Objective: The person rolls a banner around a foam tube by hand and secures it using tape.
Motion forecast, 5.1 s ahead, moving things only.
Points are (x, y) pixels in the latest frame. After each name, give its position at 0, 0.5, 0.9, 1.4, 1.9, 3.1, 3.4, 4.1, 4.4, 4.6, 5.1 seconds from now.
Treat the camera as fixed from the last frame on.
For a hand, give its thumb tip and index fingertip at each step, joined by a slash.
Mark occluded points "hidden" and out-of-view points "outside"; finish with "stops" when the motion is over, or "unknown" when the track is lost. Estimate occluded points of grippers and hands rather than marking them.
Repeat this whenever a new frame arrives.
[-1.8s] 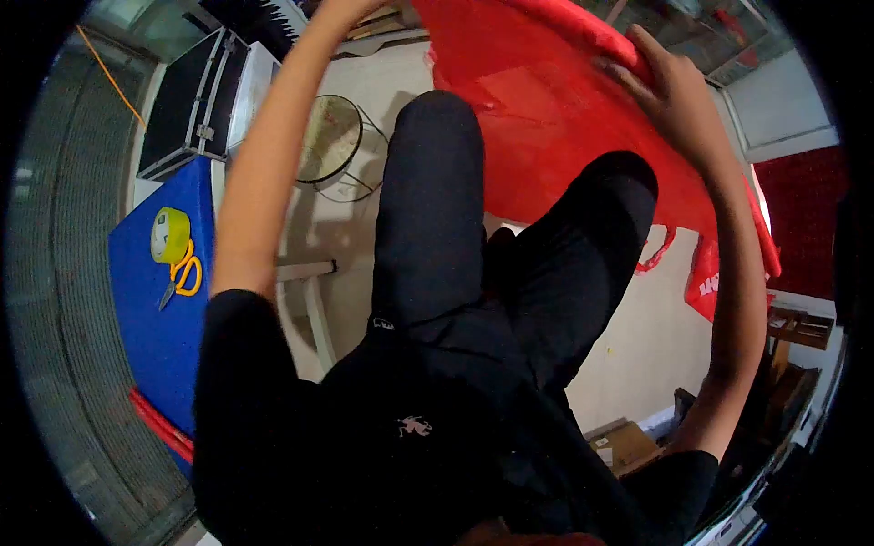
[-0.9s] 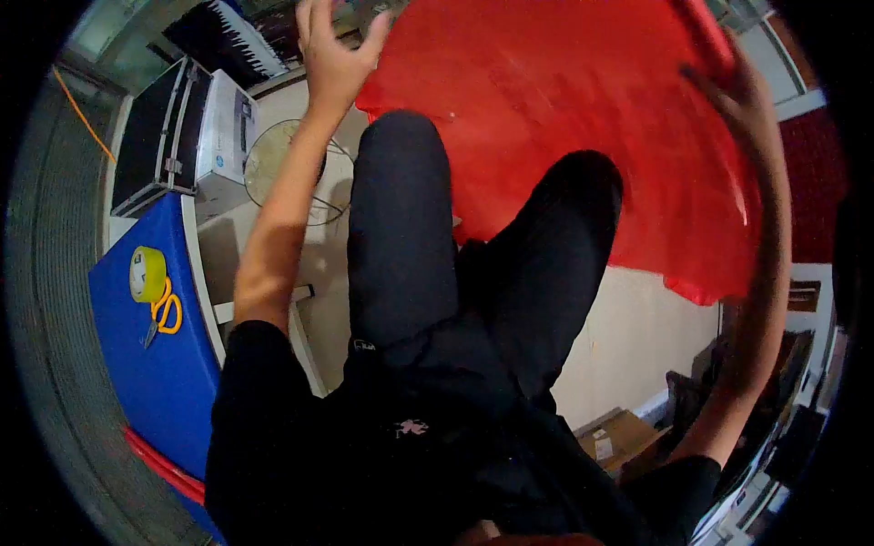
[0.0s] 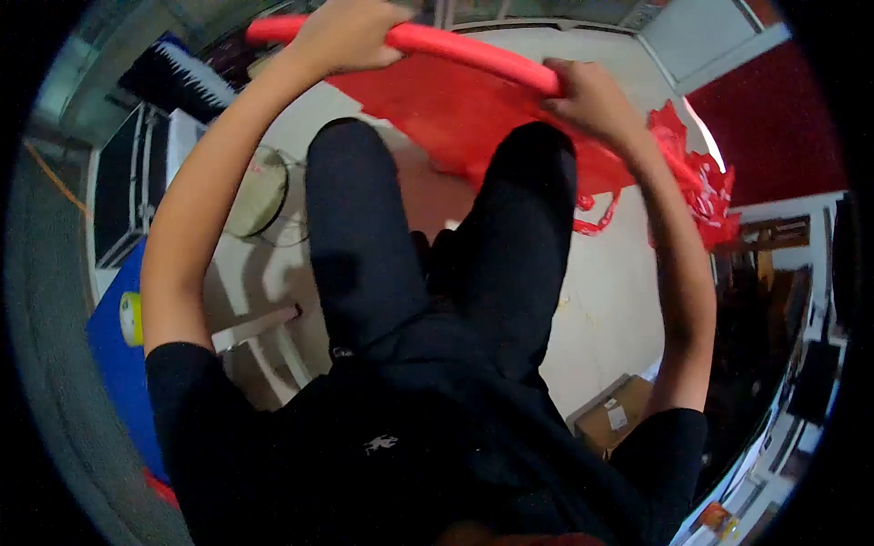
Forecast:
red fabric banner: (471, 85) (506, 99) (504, 106) (499, 101) (492, 95) (414, 104) (409, 86) (408, 98) (415, 95) stops
left hand: (394, 54)/(397, 29) (414, 77)/(410, 55) (408, 89)/(398, 75) (358, 74)/(368, 62) (308, 67)/(322, 36) (197, 85)/(186, 65) (186, 90)/(163, 73) (164, 93)/(156, 79) (175, 97)/(169, 82) (177, 103)/(172, 85) (181, 114)/(169, 73)
right hand: (554, 92)/(557, 77) (602, 131)/(596, 113) (652, 137)/(660, 125) (698, 179)/(700, 161) (706, 165)/(710, 140) (694, 122)/(697, 105) (699, 119)/(709, 108) (738, 137)/(742, 131) (735, 137)/(737, 127) (712, 138)/(719, 125) (720, 143)/(727, 113)

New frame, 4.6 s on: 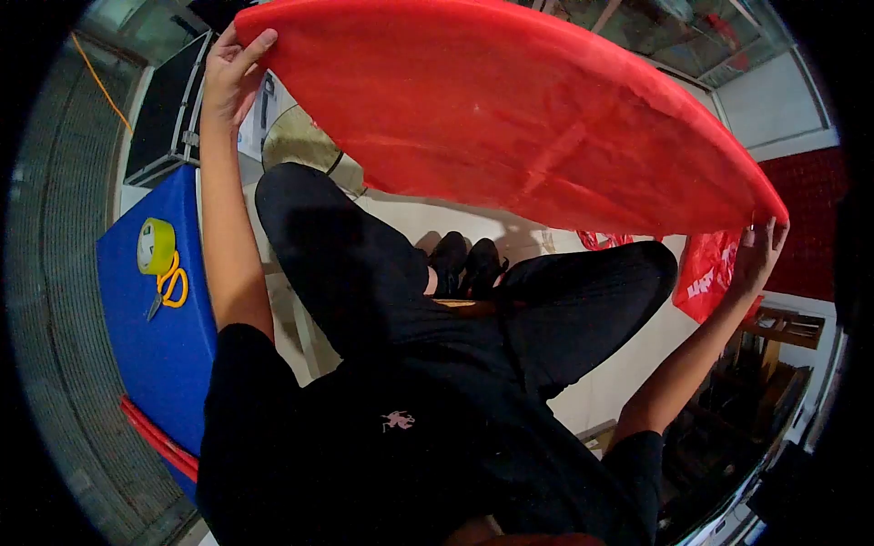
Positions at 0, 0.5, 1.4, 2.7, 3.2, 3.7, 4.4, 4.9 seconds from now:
red fabric banner: (516, 102) (528, 102) (524, 93) (533, 96) (519, 81) (522, 86) stops
left hand: (260, 36)/(258, 17) (263, 48)/(258, 3) (239, 14)/outside (253, 29)/outside (263, 28)/outside (263, 22)/outside (256, 14)/outside (270, 36)/outside
right hand: (765, 225)/(774, 214) (772, 234)/(786, 208) (783, 228)/(788, 209) (787, 220)/(793, 207) (785, 229)/(792, 214) (778, 231)/(778, 212) (775, 241)/(781, 220) (773, 238)/(785, 220)

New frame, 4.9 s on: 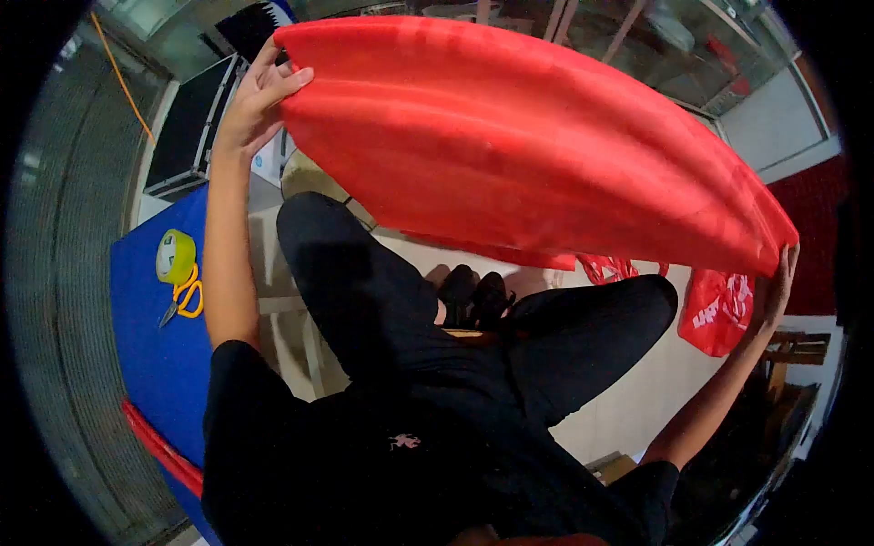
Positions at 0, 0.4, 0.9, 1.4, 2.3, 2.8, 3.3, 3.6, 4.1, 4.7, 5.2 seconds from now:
red fabric banner: (526, 134) (512, 134) (512, 137) (516, 163) (531, 149) (525, 144) (517, 147) (516, 155) (516, 175) (494, 187) (511, 186)
left hand: (305, 72)/(305, 34) (263, 62)/(282, 30) (293, 78)/(311, 35) (307, 128)/(343, 75) (291, 56)/(302, 31) (276, 74)/(291, 42) (296, 55)/(305, 41) (295, 67)/(300, 50) (288, 91)/(291, 77) (293, 103)/(295, 87) (322, 81)/(323, 64)
right hand: (772, 259)/(782, 240) (776, 256)/(778, 240) (778, 272)/(778, 256) (773, 284)/(772, 270) (793, 267)/(787, 249) (785, 263)/(790, 247) (770, 247)/(768, 228) (762, 248)/(759, 234) (765, 257)/(755, 237) (683, 273)/(705, 238) (688, 268)/(711, 242)

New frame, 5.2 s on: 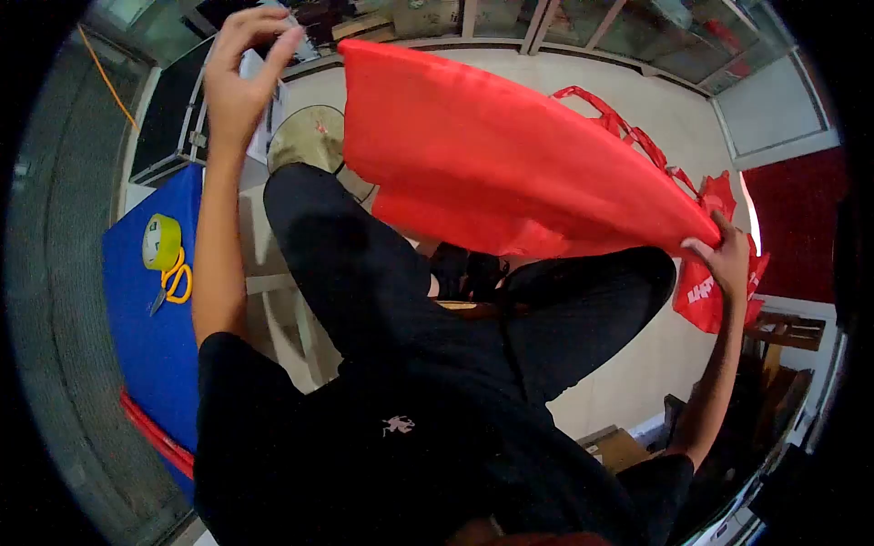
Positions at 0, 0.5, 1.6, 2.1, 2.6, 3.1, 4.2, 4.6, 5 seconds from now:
red fabric banner: (505, 153) (536, 169) (582, 191) (562, 191) (541, 179) (533, 172) (500, 172) stops
left hand: (304, 44)/(304, 27) (473, 121)/(457, 98) (486, 159)/(473, 146) (504, 165)/(485, 150) (495, 148)/(480, 127) (494, 147)/(475, 122) (452, 145)/(444, 119) (460, 149)/(448, 128) (466, 155)/(451, 133)
right hand: (689, 240)/(712, 215) (695, 214)/(711, 197) (650, 181)/(660, 161) (646, 191)/(657, 177) (629, 188)/(641, 173) (623, 185)/(634, 171) (561, 176)/(566, 159) (552, 178)/(567, 165) (550, 184)/(557, 173)

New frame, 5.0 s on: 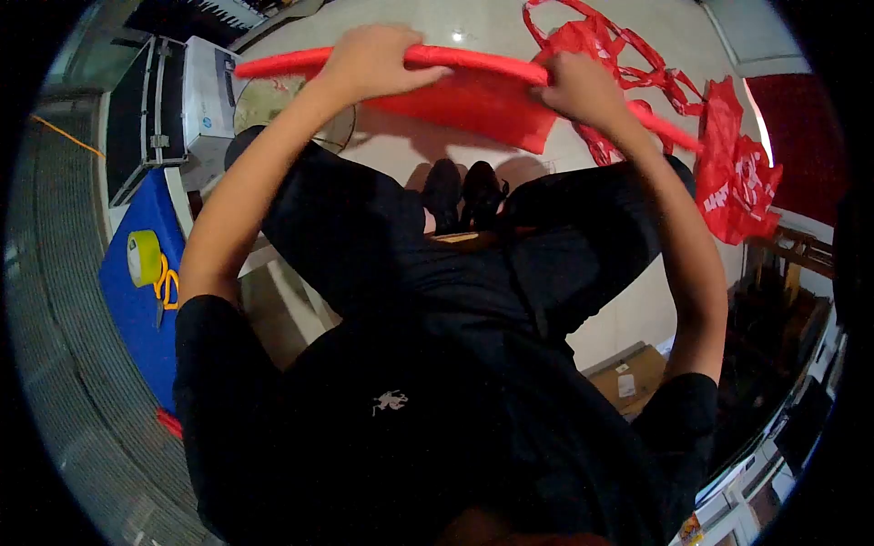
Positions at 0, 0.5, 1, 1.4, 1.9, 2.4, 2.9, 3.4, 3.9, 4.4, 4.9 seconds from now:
red fabric banner: (471, 82) (466, 79) (454, 76) (457, 78) (438, 86) (428, 87) (423, 86) (437, 79) (450, 77) (441, 75) (398, 84)
left hand: (425, 74)/(405, 53) (432, 64)/(410, 48) (427, 64)/(403, 42) (424, 61)/(398, 44) (422, 69)/(404, 53) (424, 58)/(408, 39) (418, 63)/(401, 44) (375, 61)/(360, 48) (383, 67)/(362, 55) (400, 82)/(379, 67) (373, 74)/(349, 61)
right hand: (534, 90)/(541, 76) (534, 76)/(533, 53) (511, 86)/(515, 60) (508, 73)/(513, 59) (495, 73)/(497, 61) (479, 74)/(482, 58) (485, 76)/(490, 62) (670, 68)/(620, 53) (668, 70)/(598, 44) (673, 59)/(614, 25) (553, 105)/(565, 89)

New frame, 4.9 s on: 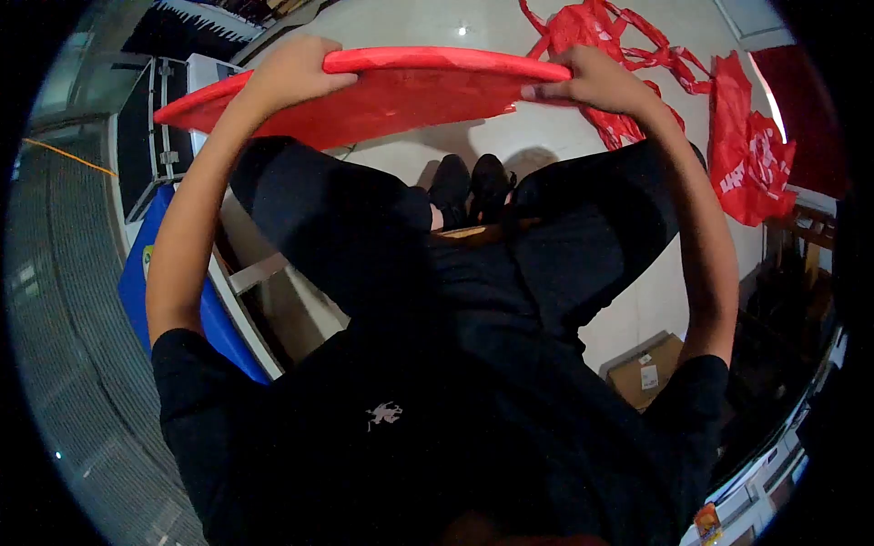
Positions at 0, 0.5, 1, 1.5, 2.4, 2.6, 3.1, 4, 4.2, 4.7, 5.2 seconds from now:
red fabric banner: (382, 85) (447, 81) (435, 86) (430, 81) (448, 77) (452, 79) (436, 102) (624, 152) (637, 166) (648, 145) outside
left hand: (357, 77)/(334, 67) (375, 72)/(365, 58) (371, 76)/(349, 62) (382, 89)/(366, 72) (434, 88)/(416, 66) (437, 90)/(420, 65) (423, 87)/(402, 68) (427, 166)/(429, 167) (427, 166)/(427, 173) (436, 148)/(435, 153) outside
right hand: (543, 89)/(555, 71) (515, 55)/(533, 28) (494, 62)/(503, 46) (469, 69)/(475, 48) (487, 79)/(489, 50) (482, 79)/(484, 45) (466, 72)/(457, 48) (556, 171)/(567, 162) (575, 173)/(585, 168) (589, 138)/(594, 137) outside

